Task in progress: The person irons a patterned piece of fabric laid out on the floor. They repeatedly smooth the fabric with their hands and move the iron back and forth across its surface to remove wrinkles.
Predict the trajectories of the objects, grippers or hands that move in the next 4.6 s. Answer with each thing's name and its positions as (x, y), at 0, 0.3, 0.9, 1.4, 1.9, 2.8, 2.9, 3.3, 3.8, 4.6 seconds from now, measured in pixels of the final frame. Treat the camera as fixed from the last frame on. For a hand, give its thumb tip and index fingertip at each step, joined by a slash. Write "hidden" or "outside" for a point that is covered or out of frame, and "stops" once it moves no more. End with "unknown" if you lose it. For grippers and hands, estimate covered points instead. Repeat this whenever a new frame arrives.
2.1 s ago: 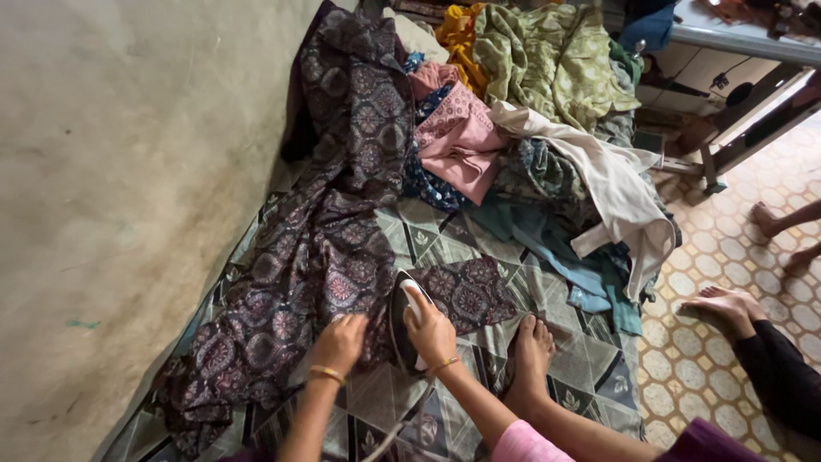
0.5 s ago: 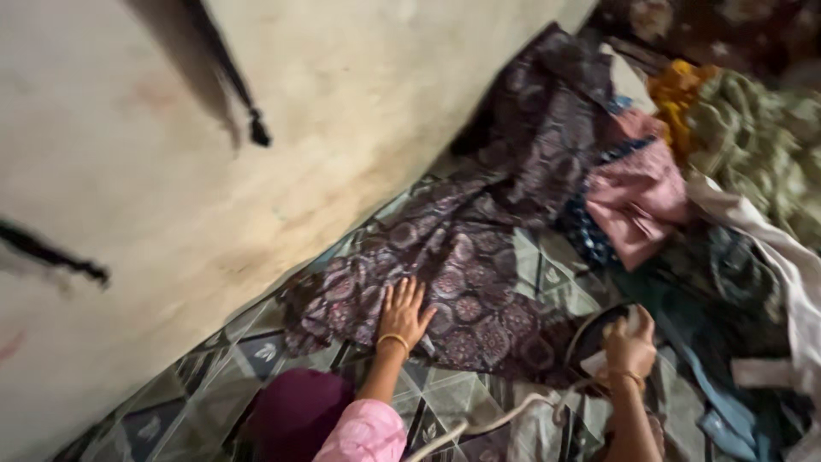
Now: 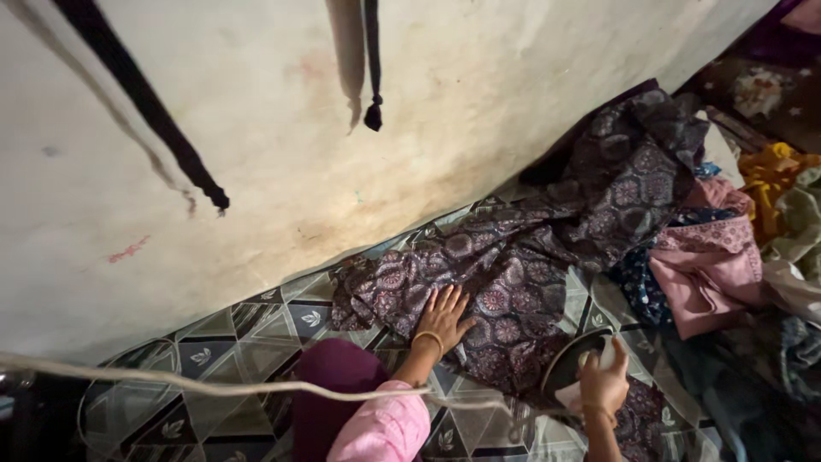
black and white clothes iron: (576, 370) (552, 386) (543, 317) (538, 349) (569, 283) (532, 365) (520, 357) (509, 327) (531, 404) (531, 404)
dark purple patterned garment: (526, 263) (526, 263) (526, 263) (526, 263) (526, 263) (548, 253) (549, 256) (538, 257) (549, 256) (553, 292)
left hand: (475, 320)/(465, 293) (484, 317)/(475, 287) (469, 295)/(463, 271) (469, 302)/(464, 277) (466, 296)/(463, 274) (428, 227)/(424, 219) (437, 251)/(431, 226) (448, 332)/(452, 286) (403, 292)/(406, 278) (415, 312)/(405, 302)
right hand: (592, 352)/(618, 341) (565, 366)/(588, 354) (550, 302)/(566, 290) (548, 332)/(566, 313) (583, 262)/(600, 249) (541, 358)/(556, 337) (524, 351)/(540, 330) (515, 314)/(533, 295) (538, 397)/(551, 385) outside

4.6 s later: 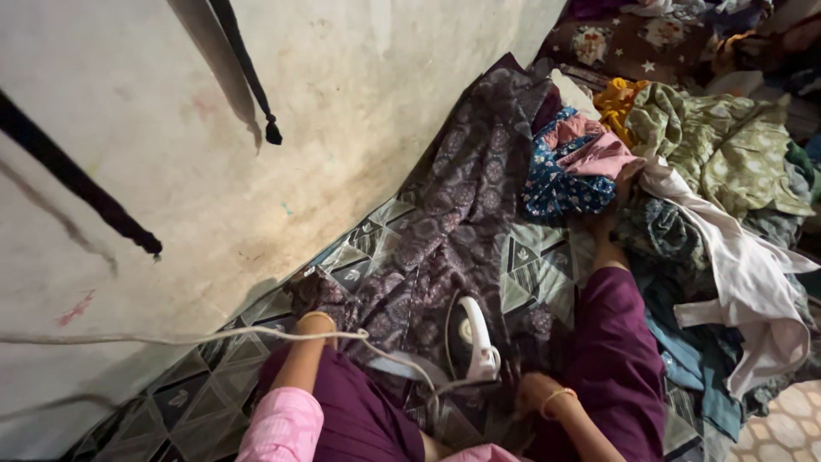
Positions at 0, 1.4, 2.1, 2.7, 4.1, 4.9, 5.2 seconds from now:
black and white clothes iron: (471, 341) (471, 341) (477, 344) (483, 251) (445, 313) (445, 313) (460, 261)
left hand: (344, 308)/(333, 304) (384, 238)/(365, 222) (388, 304)/(369, 276) (391, 289)/(369, 266) (353, 270)/(347, 272) (354, 299)/(340, 286) (353, 297)/(339, 283)
right hand: (514, 419)/(518, 404) (512, 240)/(532, 237) (472, 324)/(482, 303) (487, 224)/(495, 217) (445, 285)/(450, 273) (447, 303)/(459, 277) (463, 247)/(477, 227)

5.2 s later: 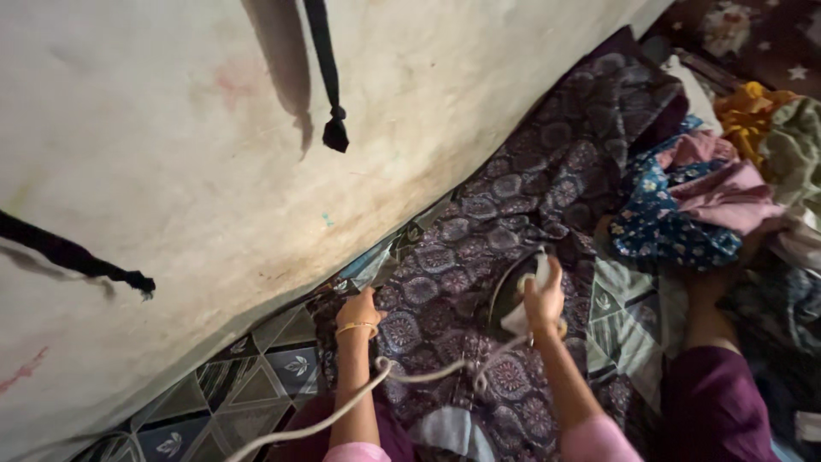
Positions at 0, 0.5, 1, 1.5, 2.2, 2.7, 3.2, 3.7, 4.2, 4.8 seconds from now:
black and white clothes iron: (522, 293) (500, 341) (503, 362) (432, 346) (432, 343) (433, 293) (413, 289) (405, 300) (397, 321) (400, 334)
left hand: (386, 314)/(371, 291) (393, 303)/(372, 287) (391, 302)/(376, 286) (384, 301)/(371, 288) (381, 298)/(370, 290) (382, 296)/(375, 296) (375, 288)/(371, 296) (362, 288)/(364, 292) stops
right hand: (531, 279)/(552, 257) (511, 336)/(528, 307) (511, 349)/(524, 317) (426, 337)/(432, 314) (432, 331)/(435, 313) (433, 278)/(435, 264) (411, 277)/(414, 260) (397, 292)/(394, 277) (385, 321)/(383, 305) (387, 339)/(382, 323)

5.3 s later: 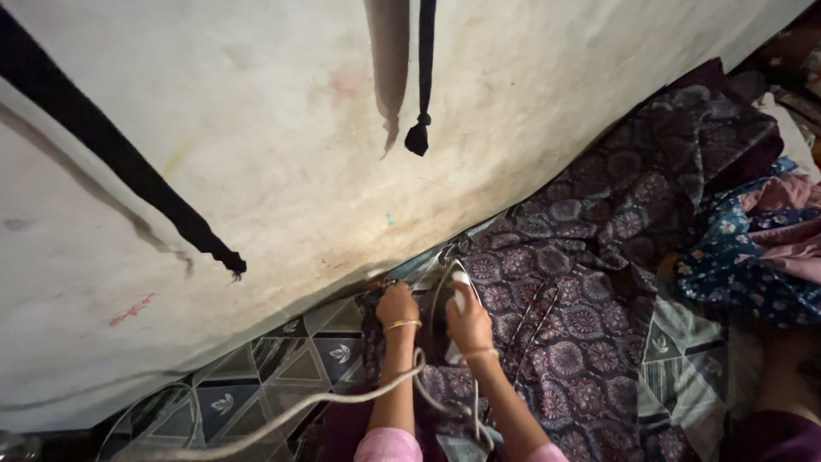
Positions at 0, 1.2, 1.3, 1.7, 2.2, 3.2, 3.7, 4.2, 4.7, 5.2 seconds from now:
black and white clothes iron: (454, 312) (520, 327) (532, 344) (578, 329) (615, 326) (520, 321) (327, 296) (341, 301) stops
dark purple patterned garment: (564, 263) (558, 267) (558, 269) (555, 276) (558, 268) (597, 340) (597, 340) (597, 340) (597, 340) (609, 337)
left hand: (406, 289)/(405, 294) (438, 301)/(427, 299) (439, 301)/(427, 296) (438, 299)/(426, 294) (438, 297)/(424, 293) (526, 348)/(515, 331) (364, 314)/(341, 306) (330, 419)/(309, 403) (485, 436)/(471, 408) (481, 372)/(484, 357)
right hand: (453, 300)/(455, 285) (524, 314)/(526, 298) (543, 332)/(546, 315) (598, 311)/(607, 297) (635, 304)/(639, 291) (501, 359)/(544, 324) (532, 400)/(543, 373) (502, 442)/(517, 391) (517, 431)/(528, 403) (598, 427)/(588, 415)

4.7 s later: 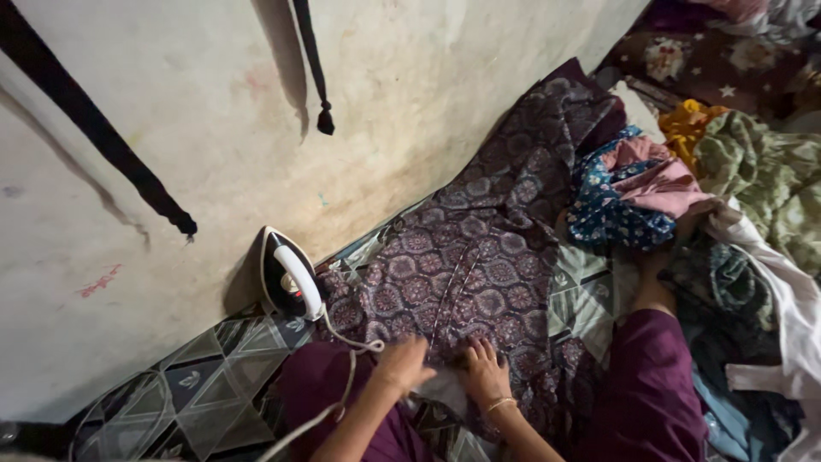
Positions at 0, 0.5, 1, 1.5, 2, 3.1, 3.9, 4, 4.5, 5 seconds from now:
black and white clothes iron: (290, 275) (290, 275) (290, 275) (290, 275) (290, 275) (290, 275) (284, 269) (293, 268) (495, 271) (490, 320)
dark purple patterned garment: (475, 257) (495, 256) (489, 303) (492, 296) (478, 299) (467, 310) (467, 310) (467, 310) (493, 326) (465, 301)
left hand: (430, 374)/(417, 356) (418, 318)/(420, 308) (445, 421)/(428, 397) (449, 283)/(435, 286) (406, 252)/(401, 262) (415, 310)/(390, 290) (319, 277)/(299, 279) (331, 274)/(312, 274) (505, 261)/(499, 271) (465, 331)/(461, 327)
right hand: (461, 372)/(468, 347) (523, 351)/(516, 345) (535, 421)/(526, 411) (541, 299)/(557, 308) (564, 283)/(571, 300) (513, 328)/(535, 309) (431, 407)/(425, 383) (435, 410)/(427, 383) (448, 425)/(443, 410) (508, 337)/(514, 326)

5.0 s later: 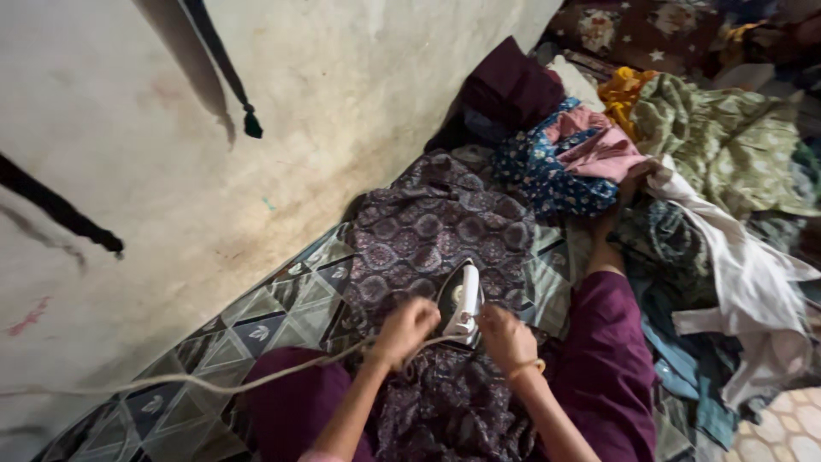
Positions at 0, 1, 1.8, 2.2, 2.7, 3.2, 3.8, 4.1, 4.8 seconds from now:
black and white clothes iron: (460, 304) (518, 267) (478, 325) (485, 315) (502, 253) (478, 299) (448, 302) (447, 248) (407, 257)
dark purple patterned garment: (434, 289) (446, 301) (443, 312) (437, 274) (438, 274) (443, 264) stops
left hand: (436, 318)/(433, 314) (438, 359)/(424, 333) (296, 355)/(273, 356) (370, 274)/(347, 244) (376, 285)/(377, 261) (374, 283)/(366, 258) (382, 280)/(359, 255) (378, 284)/(363, 258) (373, 278)/(366, 258)
right hand: (478, 318)/(484, 307) (538, 256)/(556, 245) (482, 313)/(501, 291) (489, 313)/(498, 285) (510, 245)/(520, 226) (488, 300)/(496, 275) (458, 304)/(465, 272) (448, 243)/(459, 219) (409, 252)/(412, 228)

